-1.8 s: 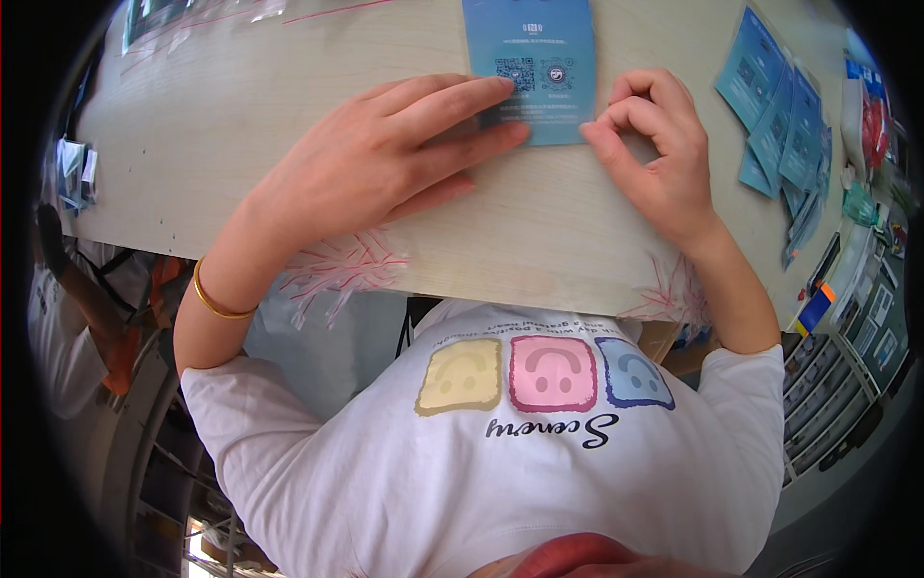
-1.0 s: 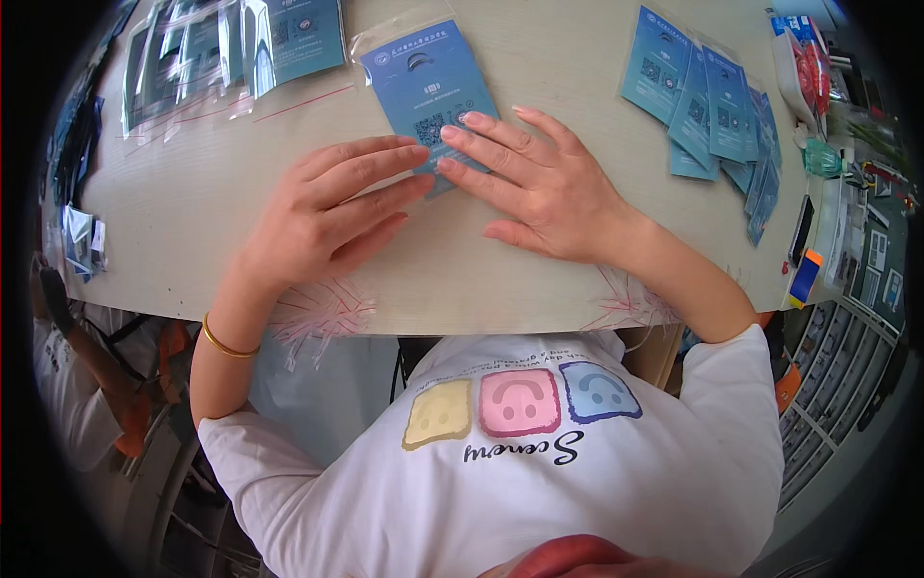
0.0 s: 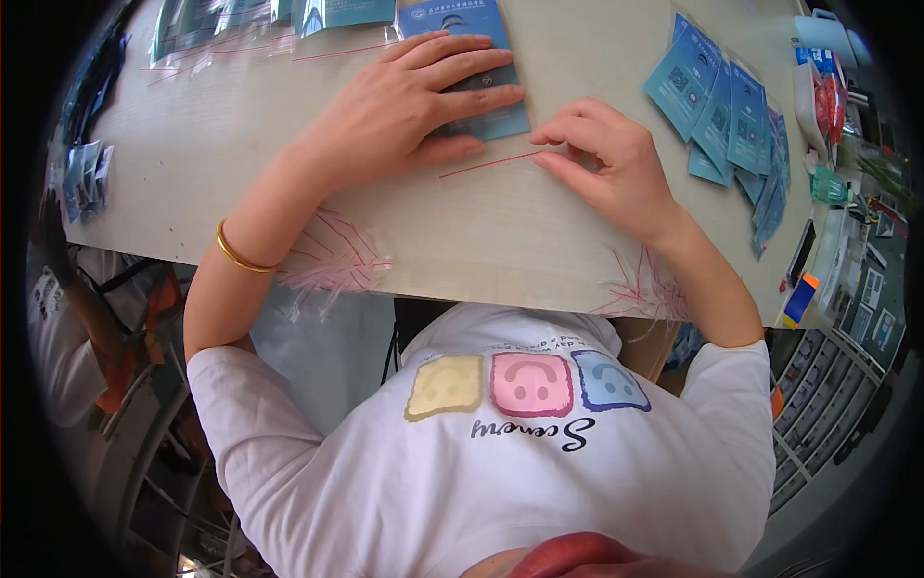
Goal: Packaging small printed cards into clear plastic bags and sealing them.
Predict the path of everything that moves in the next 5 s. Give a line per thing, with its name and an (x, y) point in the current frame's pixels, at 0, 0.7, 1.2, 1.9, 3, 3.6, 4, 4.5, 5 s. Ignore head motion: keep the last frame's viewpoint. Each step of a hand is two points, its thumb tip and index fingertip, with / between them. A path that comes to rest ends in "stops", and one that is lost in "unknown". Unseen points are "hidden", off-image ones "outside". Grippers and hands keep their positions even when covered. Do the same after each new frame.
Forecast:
blue card in clear bag: (465, 65) (483, 79) (477, 84) (461, 77) (469, 80) (549, 54) (639, 60) (629, 49) (629, 49)
blue card in clear bag: (346, 10) (346, 10) (346, 10) (346, 10) (346, 10) (346, 10) (346, 10) (468, 90) (489, 81)
red-lined adhesive backing strip: (491, 163) (420, 342) hidden hidden hidden hidden hidden hidden hidden
red-lined adhesive backing strip: (341, 53) (341, 53) (341, 53) (341, 53) (341, 53) (341, 53) (341, 53) (471, 186) (452, 191)
left hand: (470, 133)/(521, 88) (487, 149)/(535, 95) (486, 144)/(532, 89) (438, 164)/(441, 152) (433, 204)/(482, 141) (411, 192)/(452, 122) (410, 177)/(445, 115) (460, 156)/(514, 94) (463, 151)/(515, 90)
right hand: (541, 162)/(540, 142) (491, 312)/(489, 308) (498, 189)/(493, 170) (527, 157)/(532, 137) (518, 137)/(551, 136) (565, 130)/(568, 94) outside (540, 173)/(540, 156) (508, 218)/(514, 214)

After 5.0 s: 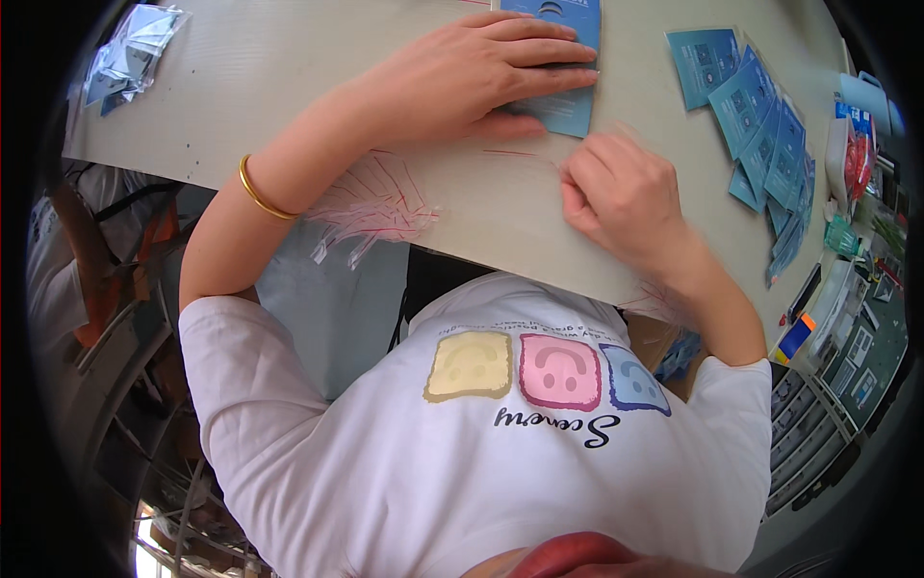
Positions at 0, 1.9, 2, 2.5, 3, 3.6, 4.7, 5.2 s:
blue card in clear bag: (552, 61) (554, 36) (557, 35) (547, 49) (537, 60) (545, 42) (561, 53) (564, 54)
red-lined adhesive backing strip: (517, 155) hidden hidden (487, 145) (502, 149) (513, 174) (433, 258) (429, 256)
left hand: (526, 120)/(592, 73) (530, 109)/(592, 63) (529, 101)/(591, 62) (542, 95)/(584, 54) outside (532, 85)/(567, 62) (527, 88)/(567, 68) unknown
right hand: (559, 196)/(567, 193) (504, 150)/(487, 138) (499, 136)/(475, 125) (551, 141)/(554, 136) (520, 84)/(527, 67) (540, 129)/(538, 122) (448, 234)/(452, 224) (465, 224)/(466, 219)

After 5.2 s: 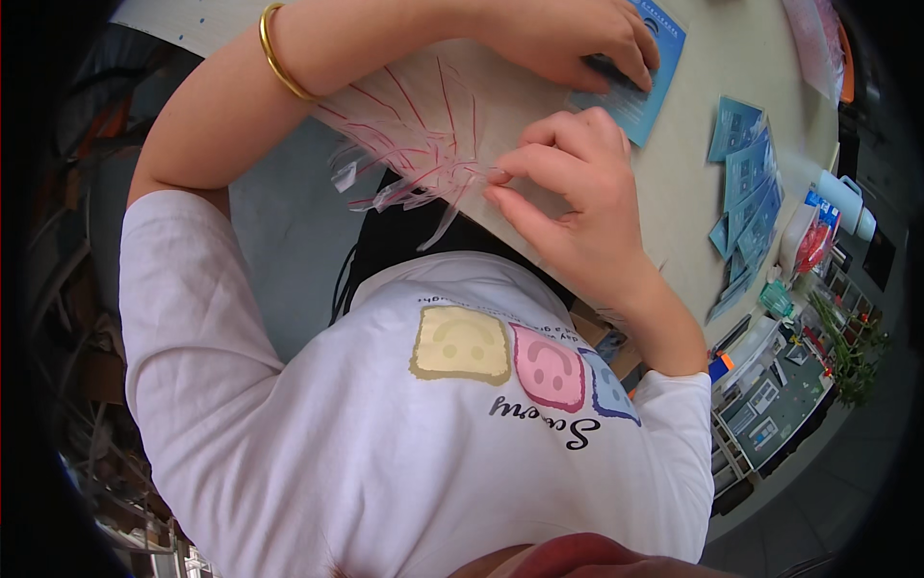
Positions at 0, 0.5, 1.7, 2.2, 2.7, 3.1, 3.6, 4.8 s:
blue card in clear bag: (639, 72) (642, 75) (626, 67) (629, 59) (621, 64) (618, 69) (616, 71) (688, 95)
right hand: (499, 190)/(506, 186) (488, 175)/(503, 167) (618, 150)/(628, 126) (620, 163)/(639, 150) (624, 151)/(633, 154) (627, 148)/(634, 155) (625, 154)/(637, 161) (643, 138)/(677, 112)

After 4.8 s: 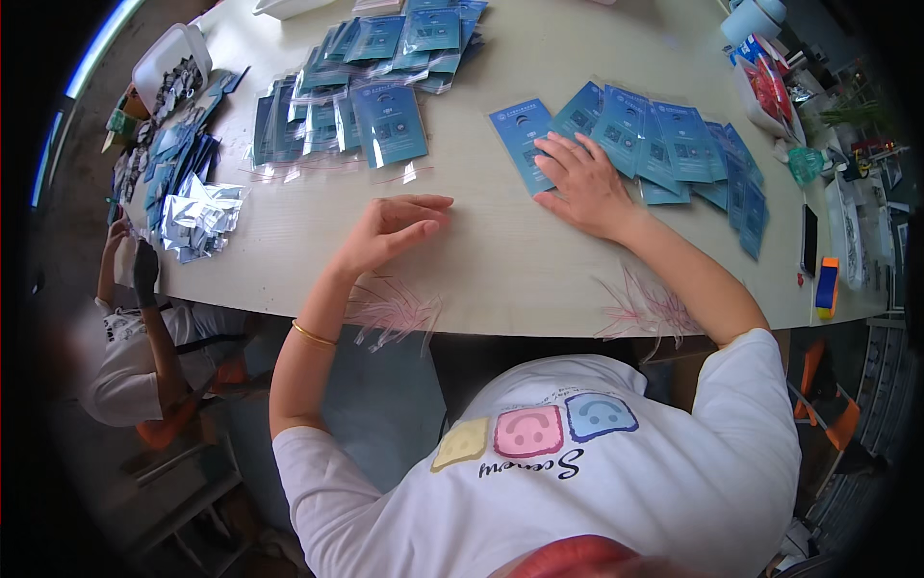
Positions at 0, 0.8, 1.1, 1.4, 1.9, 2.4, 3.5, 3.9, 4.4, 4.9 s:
stack of bagged blue cards: (679, 152) (679, 152) (679, 152) (680, 149) (651, 128) (744, 149) hidden hidden hidden hidden
blue card in clear bag: hidden (755, 164) (755, 164) (755, 164) (755, 164) hidden (701, 113) (782, 198) hidden hidden
left hand: (431, 226)/(444, 216) (433, 204)/(434, 183) (540, 110)/(503, 93) (644, 108)/(591, 79) (648, 109)/(597, 72) (764, 122)/(741, 62) (626, 394)/(664, 347) (565, 441)/(569, 417) (514, 326)/(514, 315) (523, 365)/(526, 363)
right hand: (537, 200)/(537, 160) (696, 142)/(723, 114) (784, 233)/(772, 230) (735, 166)/(724, 173) (665, 119)/(660, 111) (758, 157)/(745, 144) (702, 124)/(731, 115) (781, 222)/(776, 199) (786, 294)/(790, 280) (620, 163)/(610, 127)

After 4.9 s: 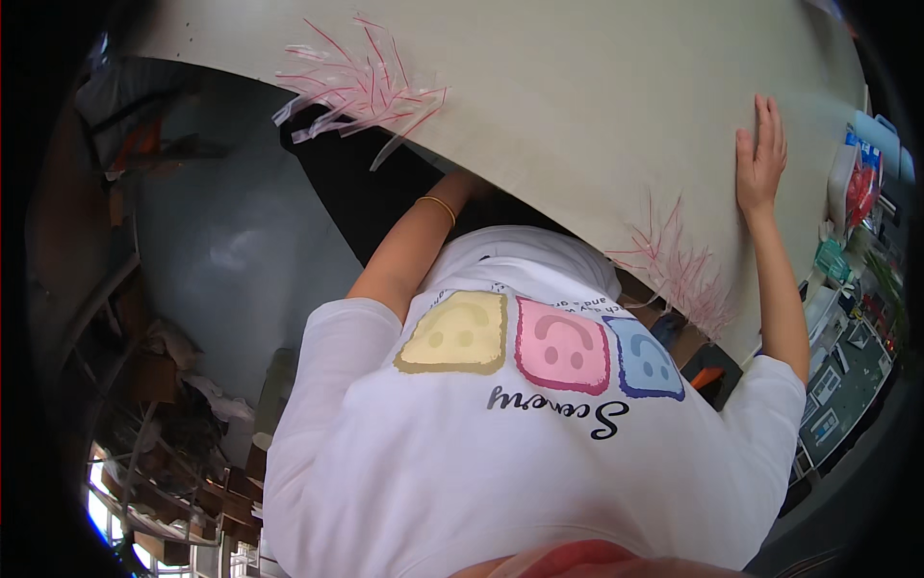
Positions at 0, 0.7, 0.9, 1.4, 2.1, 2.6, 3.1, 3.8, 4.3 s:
blue card in clear bag: hidden hidden hidden hidden outside outside (603, 19) outside (579, 3)
red-lined adhesive backing strip: hidden hidden hidden hidden hidden (552, 23) (417, 169) (425, 165) (425, 165)
left hand: (474, 211)/(477, 209) (351, 261)/(362, 249) (436, 200)/(446, 184) (442, 171)/(451, 155) (524, 16)/(596, 17) (559, 2)/outside (569, 3)/outside (544, 8)/outside (489, 39)/(500, 26)
right hand: (733, 120)/(750, 86) (755, 160)/(772, 126) (749, 150)/(765, 125) (678, 83)/(685, 49) (598, 45)/outside (608, 49)/(613, 42) (457, 153)/(460, 146) (590, 60)/(600, 47) (580, 96)/(599, 85)

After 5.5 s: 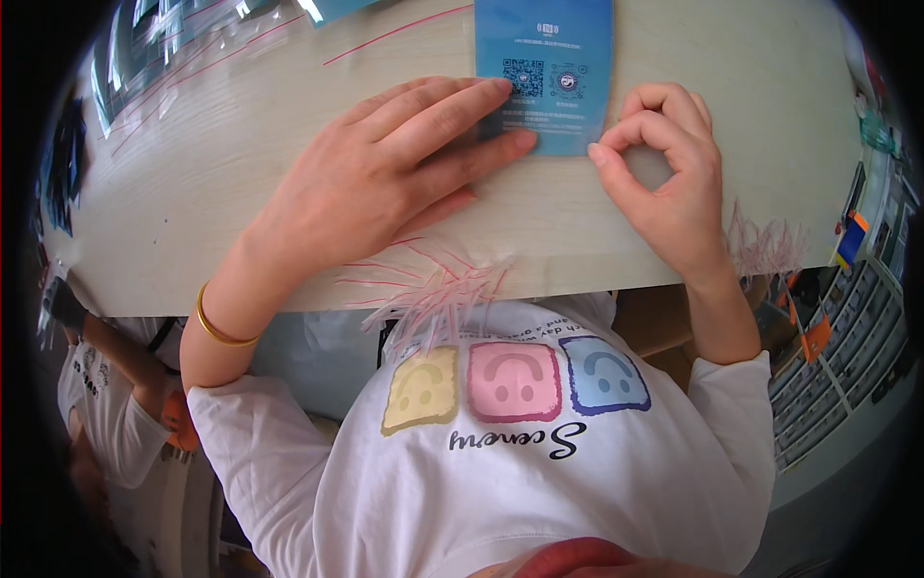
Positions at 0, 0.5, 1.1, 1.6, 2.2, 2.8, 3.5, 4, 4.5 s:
blue card in clear bag: (544, 61) (526, 51) (712, 36) stops
blue card in clear bag: (346, 7) (346, 7) outside (516, 70) (525, 86) (513, 70) (514, 71) (516, 70) (510, 61)
red-lined adhesive backing strip: (396, 32) (396, 32) outside (517, 173) (477, 299) stops
left hand: (448, 192)/(527, 143) (441, 180)/(513, 137) (383, 39)/outside (505, 144)/(579, 80) (522, 162)/(582, 79) (483, 203)/(499, 155) (441, 185)/(494, 139) (435, 204)/(506, 146) (441, 193)/(507, 139)
right hand: (596, 148)/(618, 151) (579, 172)/(569, 118) (555, 56)/outside (595, 177)/(592, 157) (527, 272)/(522, 271) (568, 167)/(573, 159) (581, 144)/(598, 145) (581, 147)/(598, 146) (616, 178)/(600, 126)

